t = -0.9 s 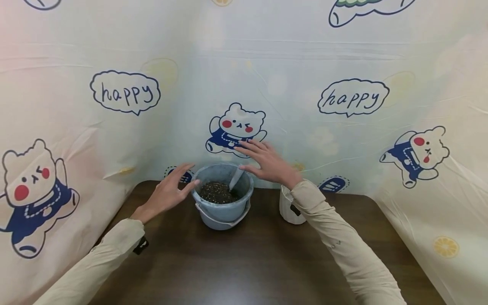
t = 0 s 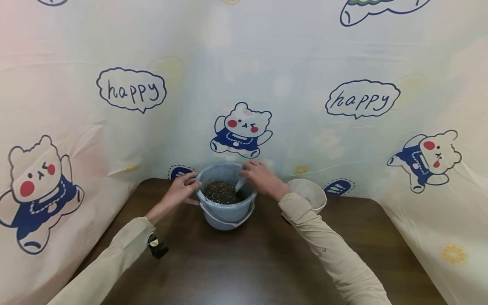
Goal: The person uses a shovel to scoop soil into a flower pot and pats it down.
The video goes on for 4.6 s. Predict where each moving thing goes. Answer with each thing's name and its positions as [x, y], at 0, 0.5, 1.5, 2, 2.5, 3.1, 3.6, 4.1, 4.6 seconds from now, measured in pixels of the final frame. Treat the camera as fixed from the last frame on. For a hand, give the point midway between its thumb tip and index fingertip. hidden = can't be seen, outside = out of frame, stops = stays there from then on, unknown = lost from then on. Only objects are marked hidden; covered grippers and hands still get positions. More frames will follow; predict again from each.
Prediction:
small light blue shovel: [239, 186] [241, 190] [242, 191] [240, 186] [247, 182] [259, 178] [276, 173] [299, 171] [314, 179]
light blue bucket of soil: [226, 198] [227, 198] [231, 198] [232, 197] [233, 197] [234, 197] [236, 196] stops
left hand: [192, 178] [194, 179] [197, 181] [199, 181] [199, 182] [200, 182] [203, 181] stops
right hand: [235, 179] [239, 186] [242, 185] [245, 181] [252, 178] [266, 175] [284, 173] [309, 171] [323, 180]

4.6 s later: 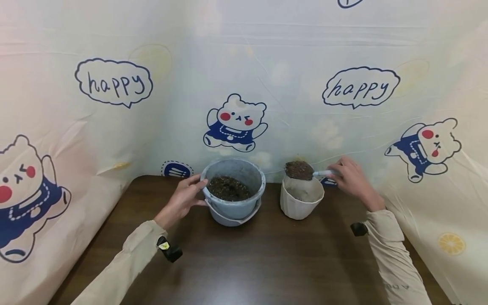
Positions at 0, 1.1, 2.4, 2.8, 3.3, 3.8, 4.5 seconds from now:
small light blue shovel: [311, 173] [317, 181] [319, 168] [300, 160] [262, 166] [253, 177] [246, 183]
right hand: [320, 173] [326, 179] [329, 166] [313, 161] [271, 162] [258, 171] [249, 176]

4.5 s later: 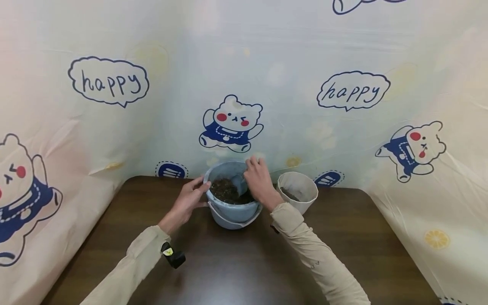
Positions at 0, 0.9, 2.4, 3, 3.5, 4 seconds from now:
small light blue shovel: [242, 183] [235, 191] [239, 184] [245, 178] [256, 178] [270, 175]
right hand: [245, 177] [238, 187] [244, 180] [251, 175] [263, 176] [278, 175]

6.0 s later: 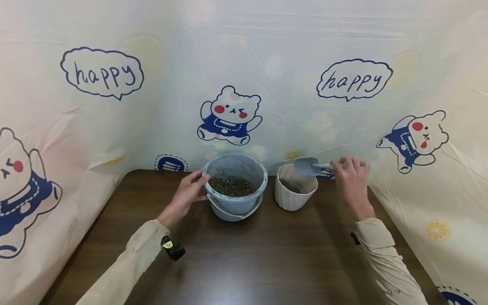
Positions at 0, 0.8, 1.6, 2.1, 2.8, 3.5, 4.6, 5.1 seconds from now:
small light blue shovel: [314, 166] [295, 156] [254, 173] [254, 173] [244, 179] [243, 184] [236, 186] [236, 185]
right hand: [326, 165] [309, 162] [264, 169] [260, 165] [243, 173] [246, 178] [239, 181] [238, 182]

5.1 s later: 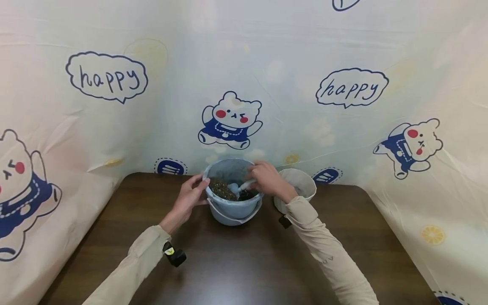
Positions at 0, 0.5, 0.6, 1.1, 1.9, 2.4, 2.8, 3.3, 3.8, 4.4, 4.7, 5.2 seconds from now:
small light blue shovel: [236, 189] [235, 186] [237, 183] [237, 182] [245, 175] [257, 170] [270, 167] [291, 167] [308, 172] [312, 168] [311, 168] [296, 159]
right hand: [238, 186] [239, 184] [241, 183] [244, 182] [252, 175] [264, 172] [278, 169] [299, 170] [318, 175] [324, 165] [322, 166] [306, 162]

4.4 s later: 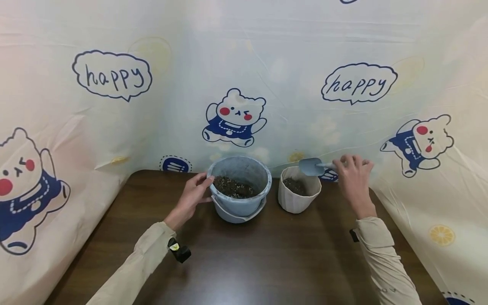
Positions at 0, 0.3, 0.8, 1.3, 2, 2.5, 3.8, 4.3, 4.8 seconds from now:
small light blue shovel: [317, 166] [315, 166] [300, 157] [263, 165] [245, 174] [243, 179] [240, 188] [237, 189] [239, 184]
right hand: [329, 163] [327, 164] [311, 159] [272, 162] [248, 163] [248, 166] [240, 182] [238, 184] [239, 179]

